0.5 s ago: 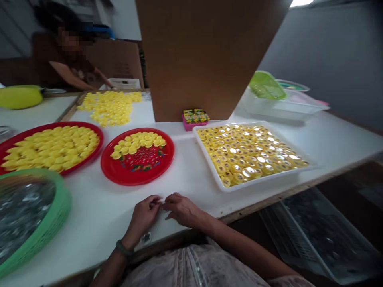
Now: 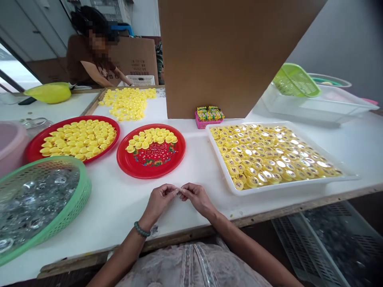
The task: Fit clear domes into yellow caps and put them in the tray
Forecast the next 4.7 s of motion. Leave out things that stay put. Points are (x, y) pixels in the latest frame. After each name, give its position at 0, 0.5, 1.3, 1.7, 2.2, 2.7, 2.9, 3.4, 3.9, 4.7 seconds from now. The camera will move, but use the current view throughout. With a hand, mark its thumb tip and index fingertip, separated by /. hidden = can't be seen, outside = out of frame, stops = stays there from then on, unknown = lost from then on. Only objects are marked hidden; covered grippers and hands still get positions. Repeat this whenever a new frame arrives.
clear plastic dome: (179, 191) (177, 189) (181, 182) (179, 183) (186, 178) (187, 178) (187, 177) (190, 182) (191, 187) (181, 187)
yellow cap: hidden hidden hidden hidden hidden (152, 147) (156, 155) (160, 158) (181, 187) (180, 189)
left hand: (177, 191)/(178, 189) (176, 193)/(177, 187) (179, 183)/(181, 185) (178, 179)/(178, 181) (155, 148)/(151, 151) (156, 147)/(150, 148) (152, 150)/(153, 149) (162, 160)/(163, 155) (185, 190)/(184, 181) (181, 190)/(181, 188)
right hand: (180, 189)/(179, 193) (181, 191)/(178, 190) (182, 183)/(179, 180) (178, 186)/(176, 180) (181, 181)/(182, 177) (184, 180)/(183, 175) (185, 181)/(183, 174) (186, 188)/(186, 179) (192, 190)/(187, 183) (187, 187)/(181, 189)

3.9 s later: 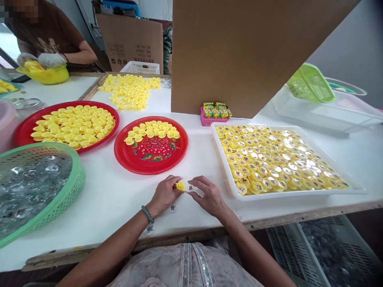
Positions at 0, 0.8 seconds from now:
clear plastic dome: (191, 187) (180, 186)
left hand: (184, 189)/(184, 180) (180, 189)/(180, 186)
right hand: (192, 191)/(187, 183) (186, 187)/(180, 188)

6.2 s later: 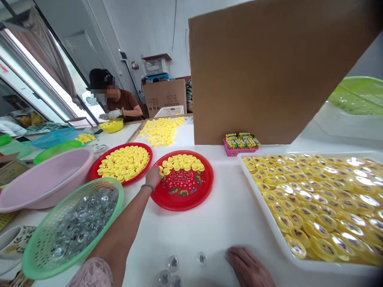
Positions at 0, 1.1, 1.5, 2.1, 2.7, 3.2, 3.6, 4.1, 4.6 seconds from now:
yellow cap: (161, 170) (194, 232) stops
yellow cap: hidden (158, 172) (158, 172) (158, 170) (173, 195) (170, 196) stops
left hand: (161, 175)/(160, 171) (195, 236)/(197, 232) (168, 182)/(169, 177) (157, 170)/(159, 168) (170, 194)/(173, 193) (143, 188)/(145, 183) (142, 187)/(145, 184) stops
right hand: (236, 260)/(224, 258) (208, 253)/(203, 251) (208, 251)/(203, 248) (207, 249)/(203, 247) (209, 239)/(204, 230) (168, 172)/(159, 171) (169, 171)/(169, 174) (160, 179)/(157, 179) (162, 179)/(160, 181)

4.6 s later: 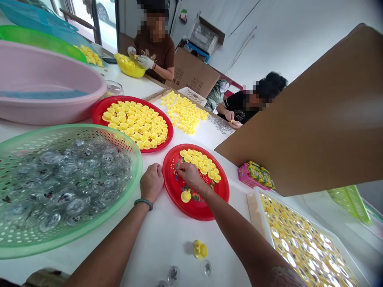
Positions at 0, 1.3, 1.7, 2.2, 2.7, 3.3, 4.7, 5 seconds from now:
yellow cap: (186, 196) (186, 196) (183, 191) (181, 190) (178, 191) (184, 189) (177, 181) (177, 181)
right hand: (181, 170)/(176, 171) (191, 193)/(188, 185) (184, 197)/(186, 195) (186, 196)/(185, 198) (189, 195)/(186, 189) (184, 191)/(183, 183) (186, 181)/(184, 186) (185, 178)/(180, 179)

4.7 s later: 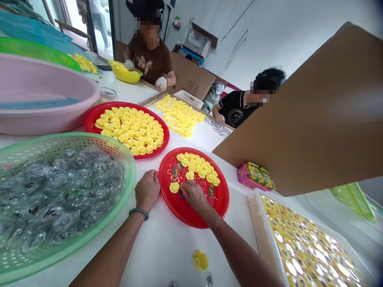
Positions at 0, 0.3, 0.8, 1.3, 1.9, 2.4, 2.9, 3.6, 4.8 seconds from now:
right hand: (184, 187)/(181, 192) (182, 184)/(177, 184) (183, 185)/(173, 180) (180, 180)/(177, 182) (184, 179)/(178, 176) (183, 184)/(176, 185) (181, 184)/(176, 186) (180, 180)/(170, 181) (180, 180)/(174, 179)

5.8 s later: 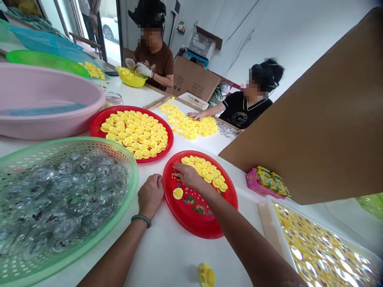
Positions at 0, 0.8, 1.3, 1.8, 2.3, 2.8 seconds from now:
right hand: (177, 174)/(172, 169) (181, 178)/(177, 179) (180, 176)/(175, 177) (180, 181)/(174, 184) (183, 183)/(178, 184) (198, 189)/(193, 188)

